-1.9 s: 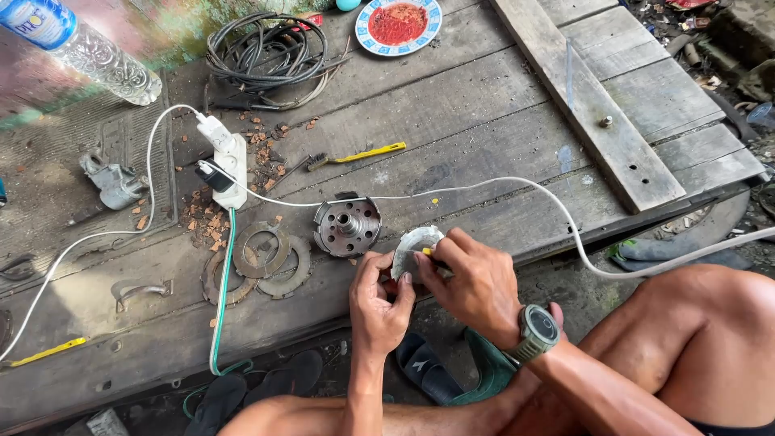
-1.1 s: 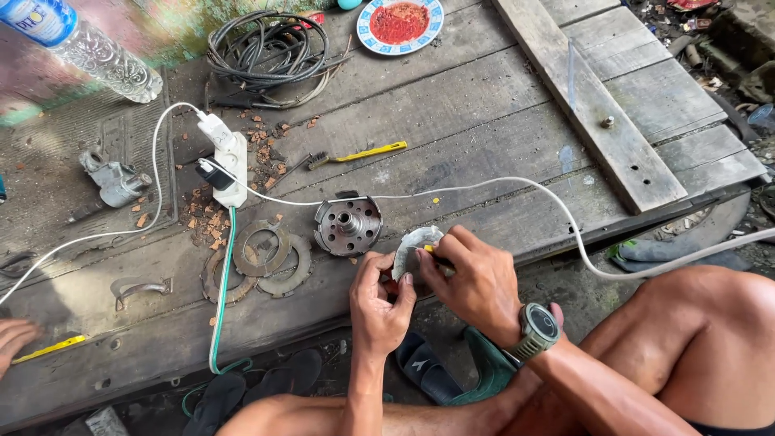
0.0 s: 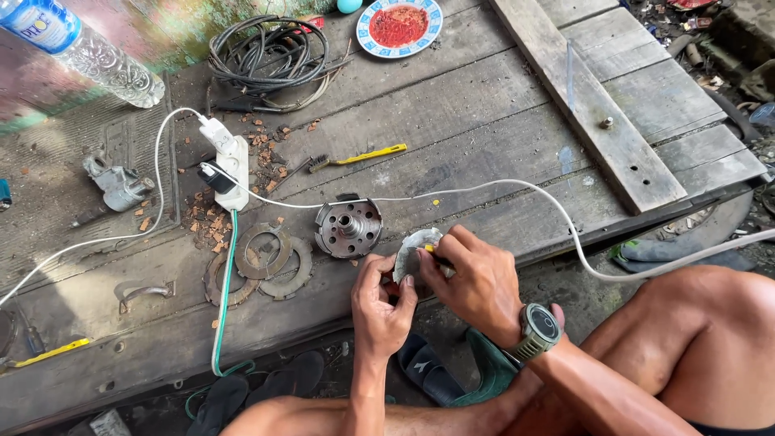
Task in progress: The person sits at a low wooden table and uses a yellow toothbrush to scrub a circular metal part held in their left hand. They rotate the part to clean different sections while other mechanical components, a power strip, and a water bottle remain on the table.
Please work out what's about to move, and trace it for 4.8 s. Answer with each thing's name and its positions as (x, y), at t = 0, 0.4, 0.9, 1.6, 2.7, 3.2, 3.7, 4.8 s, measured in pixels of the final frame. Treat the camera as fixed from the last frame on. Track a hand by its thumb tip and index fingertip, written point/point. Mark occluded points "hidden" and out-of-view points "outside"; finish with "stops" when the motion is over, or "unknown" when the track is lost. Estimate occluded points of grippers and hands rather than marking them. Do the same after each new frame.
yellow-handled scraping tool: (442, 257) (450, 243) (445, 250) (436, 263) (437, 259) stops
right hand: (424, 250)/(444, 260) (429, 239)/(454, 250) (425, 245)/(445, 257) (417, 261)/(436, 274) (420, 252)/(437, 262) stops

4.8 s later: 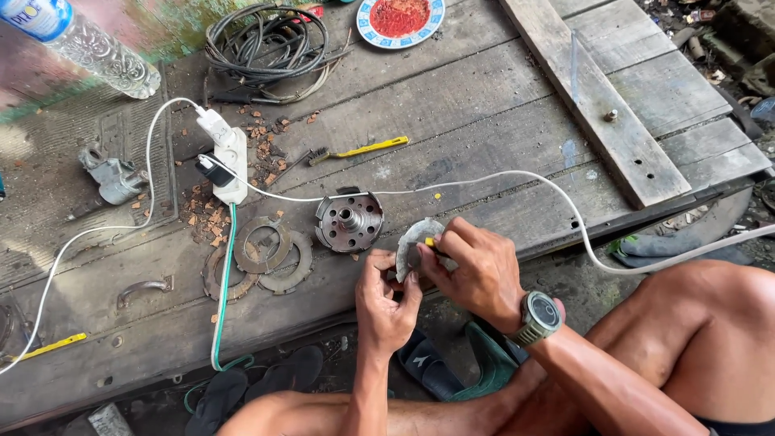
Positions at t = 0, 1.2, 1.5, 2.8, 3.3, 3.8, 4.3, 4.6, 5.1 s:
yellow-handled scraping tool: (442, 251) (441, 249) (448, 242) (447, 241) (454, 233) (456, 235) (464, 227) (457, 241) (437, 254)
left hand: (414, 272)/(404, 267) (418, 276)/(402, 251) (413, 273)/(412, 244) (417, 269)/(420, 263) (390, 257)/(391, 246) (359, 252)/(374, 228) (397, 263)/(391, 231) (399, 261)/(396, 232) (384, 257)/(397, 237)
right hand: (425, 248)/(443, 258) (423, 243)/(440, 253) (427, 237)/(450, 246) (421, 241)/(447, 253) (433, 233)/(448, 218) (434, 242)/(442, 248) (436, 231)/(449, 239) (448, 246)/(456, 222) (426, 259)/(422, 246)

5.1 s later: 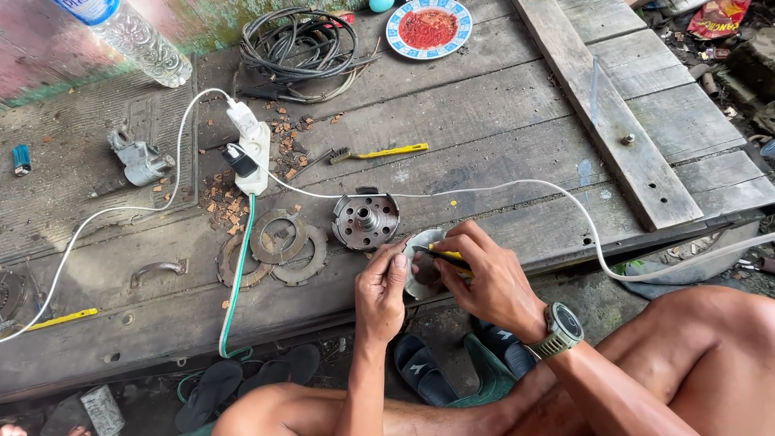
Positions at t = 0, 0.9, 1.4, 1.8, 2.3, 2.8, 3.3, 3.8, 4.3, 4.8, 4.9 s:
yellow-handled scraping tool: (451, 258) (444, 264) (444, 264) (438, 270) (445, 264) (441, 266) (438, 274) (451, 260) (457, 253) stops
left hand: (399, 257)/(412, 238) (407, 276)/(415, 233) (406, 274)/(415, 236) (404, 271)/(414, 231) (401, 271)/(413, 233) (404, 271)/(414, 232) (404, 268)/(414, 228) (409, 276)/(411, 230) (409, 269)/(404, 231) stops
right hand: (439, 262)/(437, 249) (431, 265)/(436, 262) (430, 264)/(436, 265) (427, 271)/(428, 271) (433, 262)/(436, 263) (430, 266)/(433, 268) (427, 273)/(430, 276) (436, 256)/(442, 257) (444, 249)/(448, 250) stops

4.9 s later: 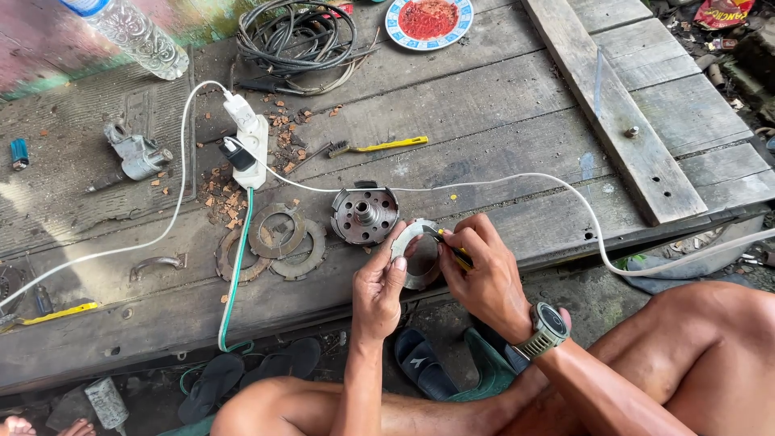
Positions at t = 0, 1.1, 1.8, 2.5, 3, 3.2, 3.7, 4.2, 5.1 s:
right hand: (442, 243)/(449, 245) (438, 245)/(446, 246) (440, 243)/(447, 245) (432, 251)/(438, 253) (432, 251)/(437, 254) (438, 247)/(446, 248) (438, 242)/(444, 243) (432, 249)/(437, 250) (431, 246)/(435, 248)

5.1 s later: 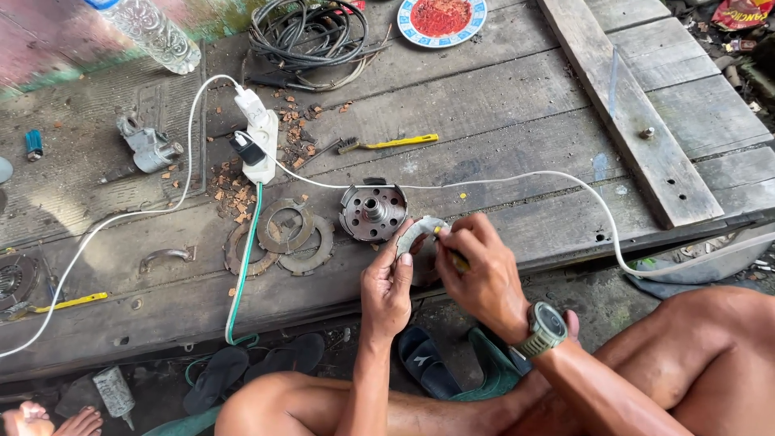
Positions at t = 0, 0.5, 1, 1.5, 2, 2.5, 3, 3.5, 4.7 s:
silver notched metal clutch ring: (425, 249) (423, 247) (425, 250) (415, 251) (406, 250) (405, 261) (402, 259) (406, 258) (411, 255)
yellow-handled scraping tool: (453, 251) (439, 257) (455, 250) (460, 243) (446, 244) (444, 249) (448, 244) (443, 244) (430, 265)
left hand: (404, 254)/(410, 220) (403, 253)/(409, 219) (412, 261)/(411, 222) (409, 256)/(398, 228) (388, 263)/(382, 230) (387, 268)/(383, 237) (379, 269)/(378, 233) (381, 267)/(385, 238) (385, 270)/(385, 240)
right hand: (439, 245)/(444, 247) (427, 261)/(429, 260) (442, 248)/(445, 240) (444, 241)/(452, 232) (439, 252)/(435, 226) (436, 256)/(431, 231) (442, 253)/(435, 223) (443, 252)/(432, 232) (427, 267)/(416, 245)

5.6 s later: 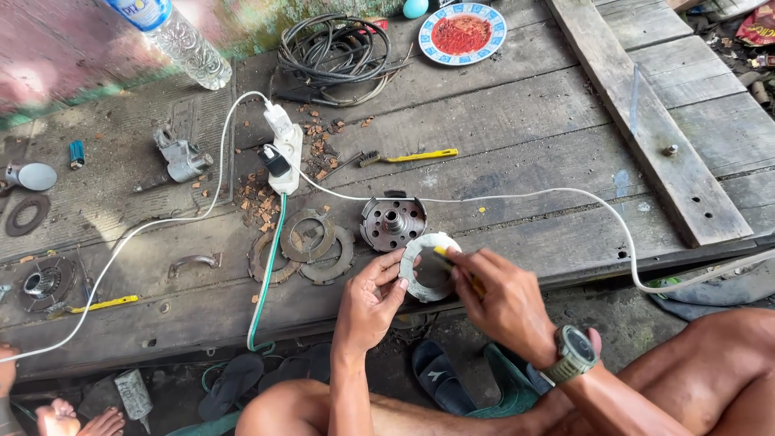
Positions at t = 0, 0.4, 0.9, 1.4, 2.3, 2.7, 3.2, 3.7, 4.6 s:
right hand: (457, 273)/(449, 267) (454, 277)/(443, 255) (465, 268)/(455, 246) (451, 282)/(441, 273) (461, 266)/(455, 257) stops

